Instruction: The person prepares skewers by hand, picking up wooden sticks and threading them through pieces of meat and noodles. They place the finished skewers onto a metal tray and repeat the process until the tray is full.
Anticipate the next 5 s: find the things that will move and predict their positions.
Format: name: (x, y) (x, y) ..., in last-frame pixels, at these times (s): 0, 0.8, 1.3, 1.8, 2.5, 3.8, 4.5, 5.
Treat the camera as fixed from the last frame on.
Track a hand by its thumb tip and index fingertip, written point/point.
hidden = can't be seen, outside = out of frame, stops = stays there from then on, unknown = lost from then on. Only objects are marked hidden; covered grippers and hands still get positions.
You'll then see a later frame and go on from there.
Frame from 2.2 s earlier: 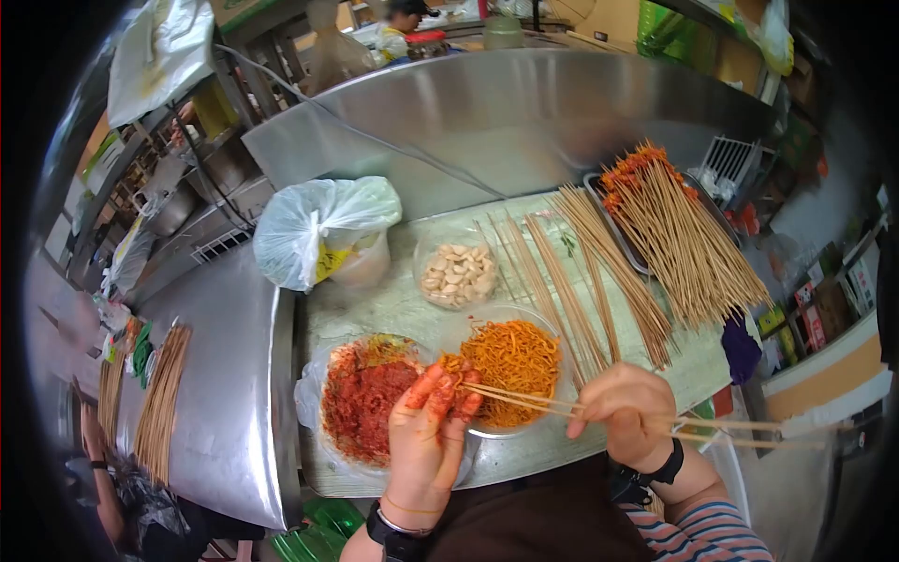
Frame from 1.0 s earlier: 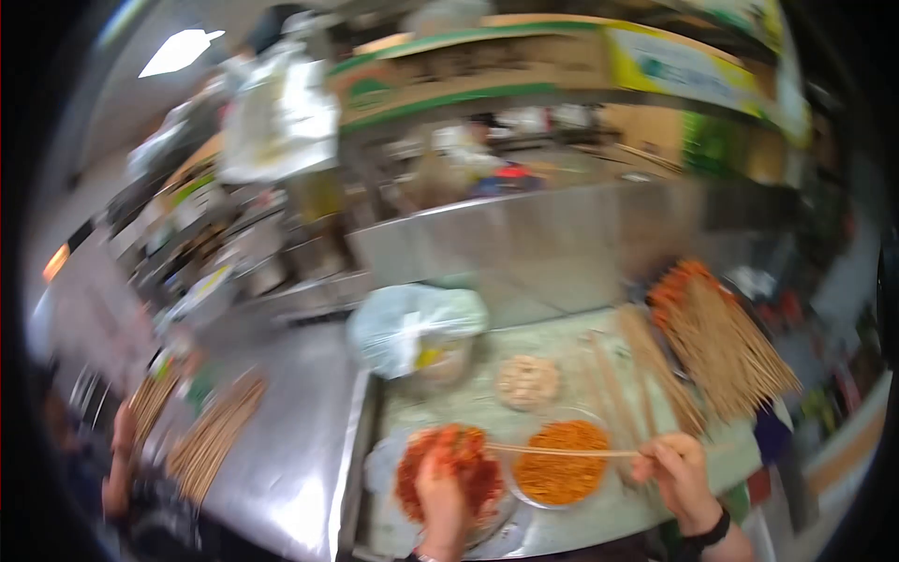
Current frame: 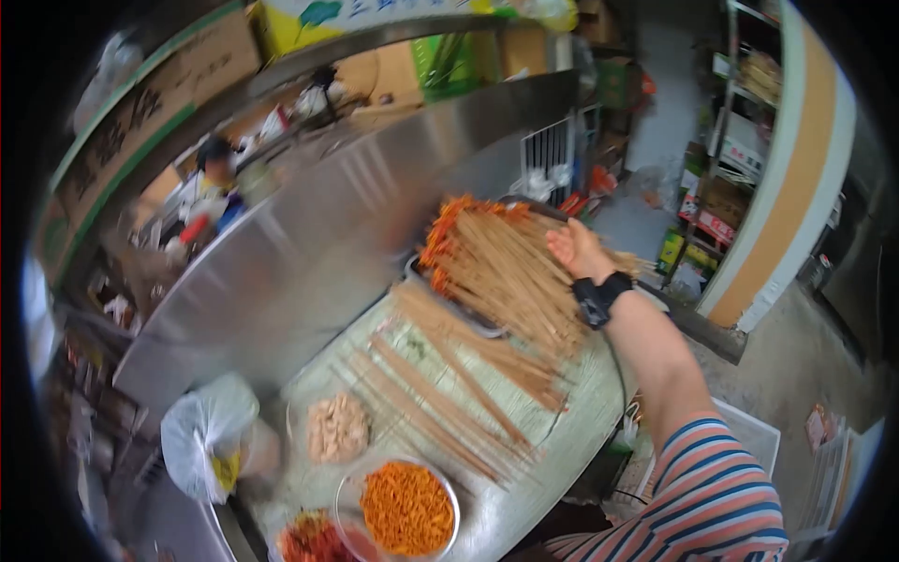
pair of wooden skewers: hidden (457, 392) (434, 405) (448, 500) (465, 497) (482, 446) (489, 427) (465, 419)
left hand: outside/(314, 560) outside outside outside outside outside outside outside/(325, 553)
right hand: (567, 220)/(557, 225) (450, 384)/(458, 389) (430, 398)/(424, 404) (417, 509)/(427, 518) (450, 471)/(449, 490) (436, 437)/(433, 461) (405, 452)/(409, 466) (455, 387)/(438, 424)

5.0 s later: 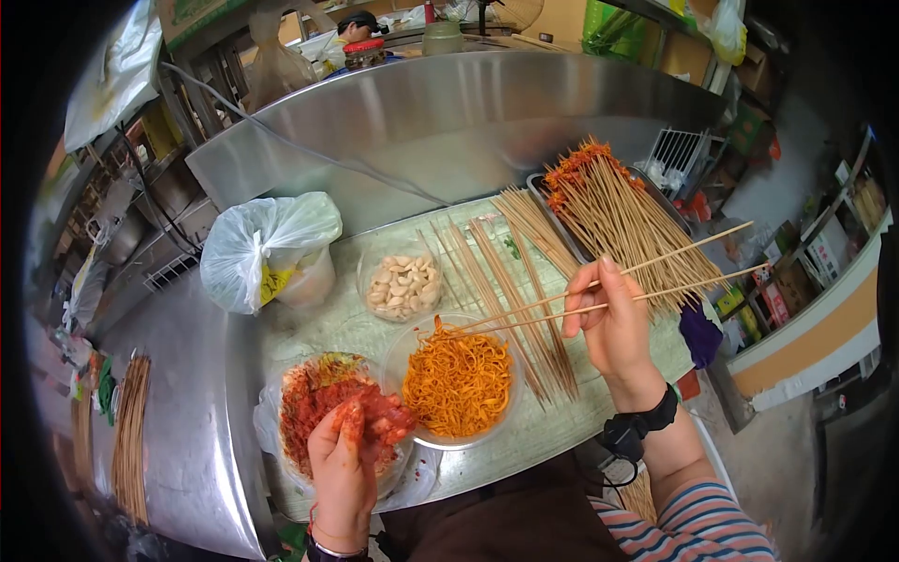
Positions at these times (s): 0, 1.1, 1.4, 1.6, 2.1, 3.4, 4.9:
pair of wooden skewers: (607, 291) (596, 385) (596, 385) (592, 381) (563, 330) (566, 322) (527, 480)
piece of red marinated meat: (382, 419) (423, 409) (417, 409) (412, 410) (419, 415) (428, 413) (358, 408)
small clump of orange noodles: (441, 334) (416, 392) (417, 399) (411, 401) (418, 411) (431, 397) (356, 396)
left hand: (352, 411)/(370, 392) (409, 398)/(419, 379) (422, 410)/(414, 388) (413, 410)/(407, 390) (420, 419)/(424, 401) (420, 411)/(427, 395) (355, 407)/(356, 389)
right hand: (612, 258)/(578, 287) (591, 369)/(549, 387) (597, 375)/(550, 390) (606, 362)/(557, 384) (578, 287)/(554, 318) (570, 285)/(547, 317) (497, 498)/(481, 471)

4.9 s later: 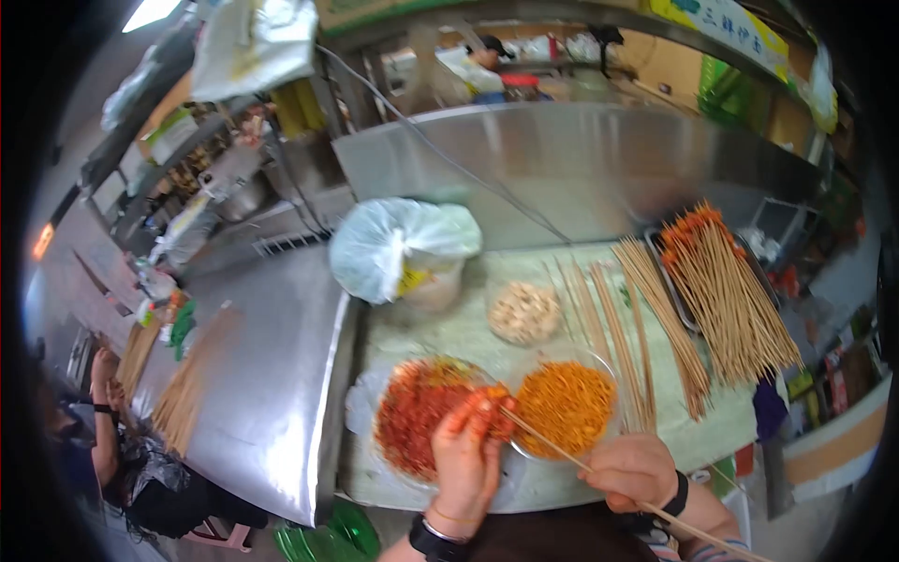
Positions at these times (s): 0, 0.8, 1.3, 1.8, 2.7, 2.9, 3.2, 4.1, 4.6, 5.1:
pair of wooden skewers: (625, 492) (675, 393) hidden hidden hidden hidden hidden hidden hidden hidden
pair of wooden skewers: hidden hidden hidden hidden (680, 345) (722, 318) (737, 342) (725, 395) (704, 380) (715, 408)
piece of red marinated meat: (493, 409) (542, 353) hidden hidden hidden hidden hidden hidden hidden hidden
piece of red marinated meat: hidden hidden hidden hidden hidden hidden (425, 408) (406, 400) (419, 402) (429, 414)
left hand: (482, 408)/(485, 392) (440, 417)/(422, 386) unknown
right hand: (598, 504)/(590, 479) (705, 391)/(687, 392) unknown

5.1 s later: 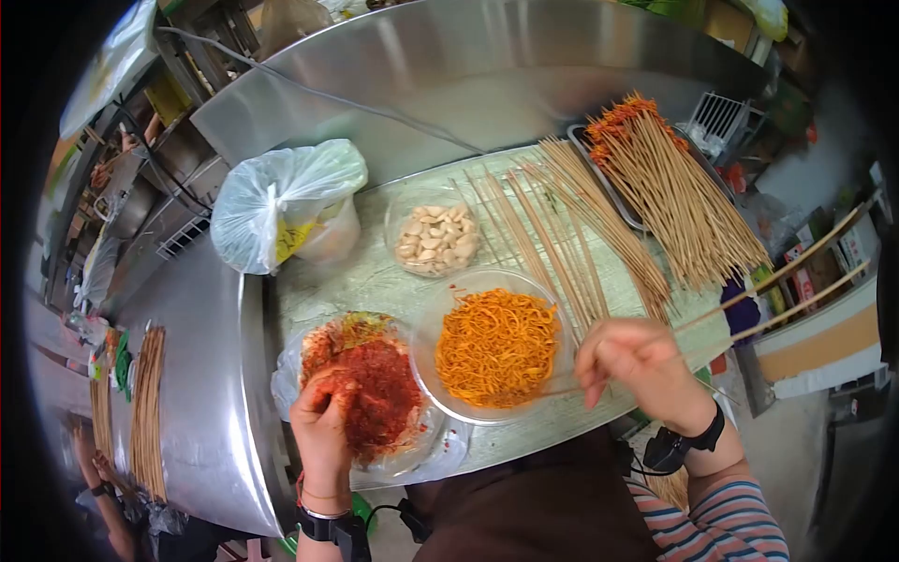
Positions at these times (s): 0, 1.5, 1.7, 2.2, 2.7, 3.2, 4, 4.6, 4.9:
pair of wooden skewers: (695, 341) (694, 283) (681, 268) (699, 275) (670, 365) (664, 380) (626, 313) (632, 285) (639, 279)
piece of red marinated meat: (341, 391) (387, 413) (389, 408) (418, 378) (439, 391) (437, 380) (456, 389) (459, 379) (465, 379)
small clump of orange noodles: hidden (485, 311) (489, 316) (467, 310) (445, 377) (439, 381) (449, 391) (452, 384) (453, 381)
left hand: (348, 390)/(351, 385) (369, 412)/(376, 392) (369, 408)/(378, 390) (384, 373)/(417, 349) (393, 369)/(443, 346) (457, 391)/(440, 353) (462, 397)/(463, 372) (462, 391)/(465, 365) (459, 387)/(459, 351)
right hand: (598, 349)/(586, 372) (586, 276)/(562, 305) (580, 267)/(557, 300) (691, 233)/(640, 275) (648, 345)/(597, 380) (662, 355)/(608, 381) (660, 257)/(626, 297) (635, 246)/(610, 288) (626, 245)/(602, 288)

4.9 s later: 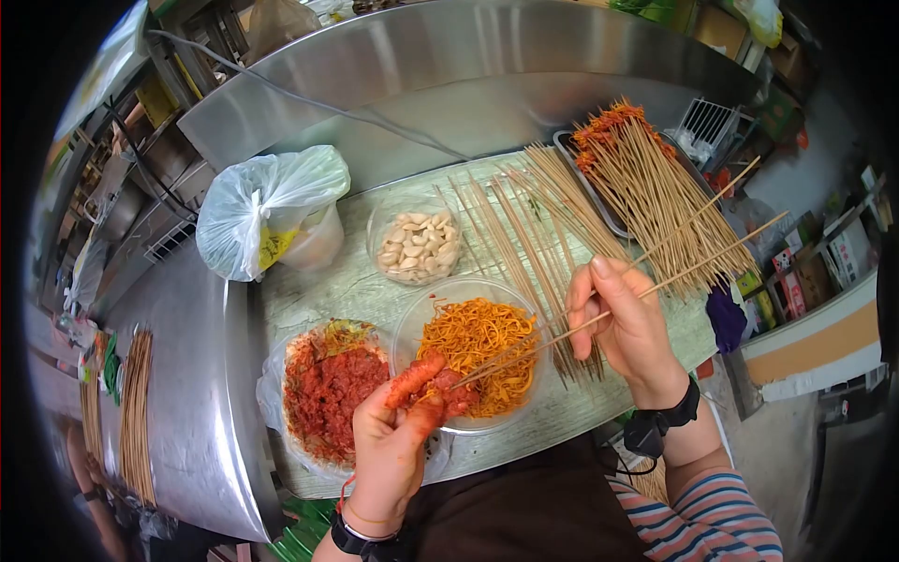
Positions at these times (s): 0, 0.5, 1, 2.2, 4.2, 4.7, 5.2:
pair of wooden skewers: (618, 292) (638, 291) (629, 379) (626, 510) hidden hidden hidden
piece of red marinated meat: (442, 391) (452, 397) (416, 383) (437, 409) hidden hidden hidden
small clump of orange noodles: (430, 393) (456, 379) (410, 362) hidden hidden hidden hidden
left hand: (437, 398)/(437, 363) (432, 394)/(447, 374) (395, 385)/(401, 350) (429, 409)/(416, 372) (365, 424)/(347, 401) unknown
right hand: (605, 258)/(580, 301) (601, 274)/(577, 312) (650, 359)/(591, 376) (532, 494)/(537, 479) (640, 201)/(676, 158) unknown

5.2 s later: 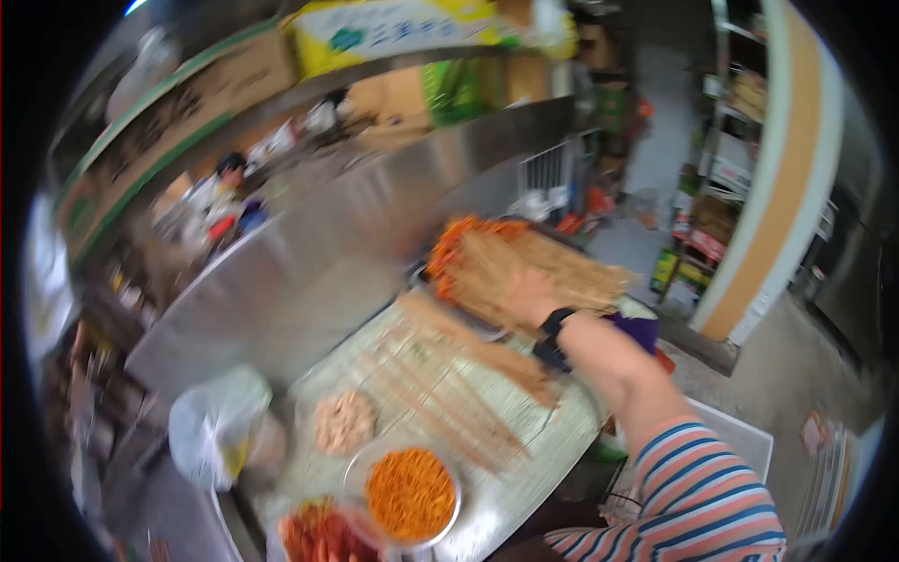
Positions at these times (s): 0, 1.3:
clear bowl of orange noodles: (406, 493) (397, 366)
left hand: (348, 559)/(330, 549) (312, 556)/(296, 546)
right hand: (501, 296)/(516, 262) (426, 344)/(421, 326)

